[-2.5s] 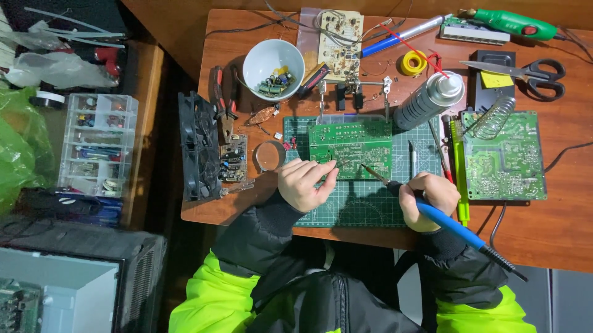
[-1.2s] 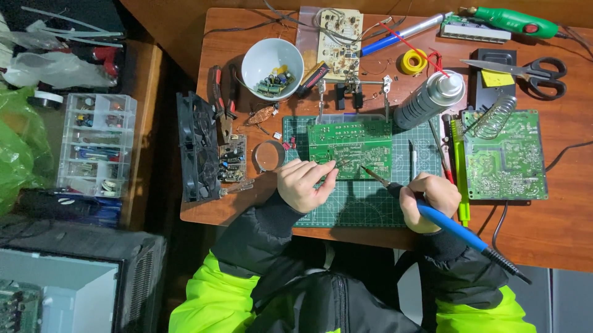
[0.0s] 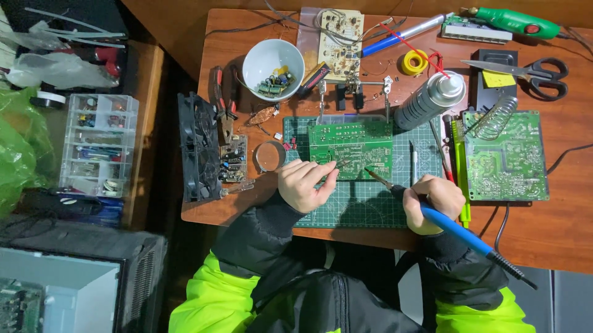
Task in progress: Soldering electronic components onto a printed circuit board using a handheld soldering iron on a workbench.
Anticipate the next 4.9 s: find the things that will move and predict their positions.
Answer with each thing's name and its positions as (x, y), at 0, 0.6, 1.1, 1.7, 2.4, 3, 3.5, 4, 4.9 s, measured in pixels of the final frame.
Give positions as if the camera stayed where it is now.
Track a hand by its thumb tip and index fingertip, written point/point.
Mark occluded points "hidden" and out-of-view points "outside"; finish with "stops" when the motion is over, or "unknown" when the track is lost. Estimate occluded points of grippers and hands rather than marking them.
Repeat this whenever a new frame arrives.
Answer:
blue soldering iron: (445, 222) (443, 221) (442, 220) (444, 223) (446, 234) (440, 230) (420, 214) (411, 211) (437, 214)
black tweezers: (336, 166) (336, 165) (336, 165) (336, 165) (340, 177) (348, 188) (344, 185) (341, 183) (343, 193)
left hand: (337, 170)/(336, 166) (337, 171)/(335, 167) (336, 171)/(335, 166) (336, 171)/(335, 166) (338, 181)/(341, 177) (346, 191)/(343, 194) (341, 189)/(341, 188) (338, 185)/(339, 185) (340, 196)/(341, 193)
right hand: (408, 188)/(411, 200) (407, 184)/(409, 198) (407, 184)/(410, 197) (411, 187)/(411, 200) (430, 207)/(427, 207) (425, 200)/(423, 203) (392, 184)/(396, 186) (386, 191)/(392, 183) (405, 190)/(412, 187)

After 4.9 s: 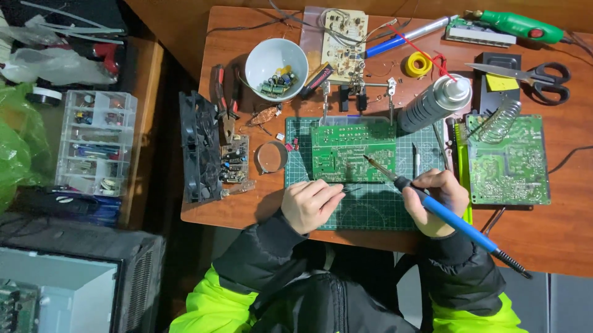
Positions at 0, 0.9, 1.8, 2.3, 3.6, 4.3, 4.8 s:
right hand: (407, 186)/(415, 183) (403, 186)/(408, 196) (399, 184)/(404, 197) stops

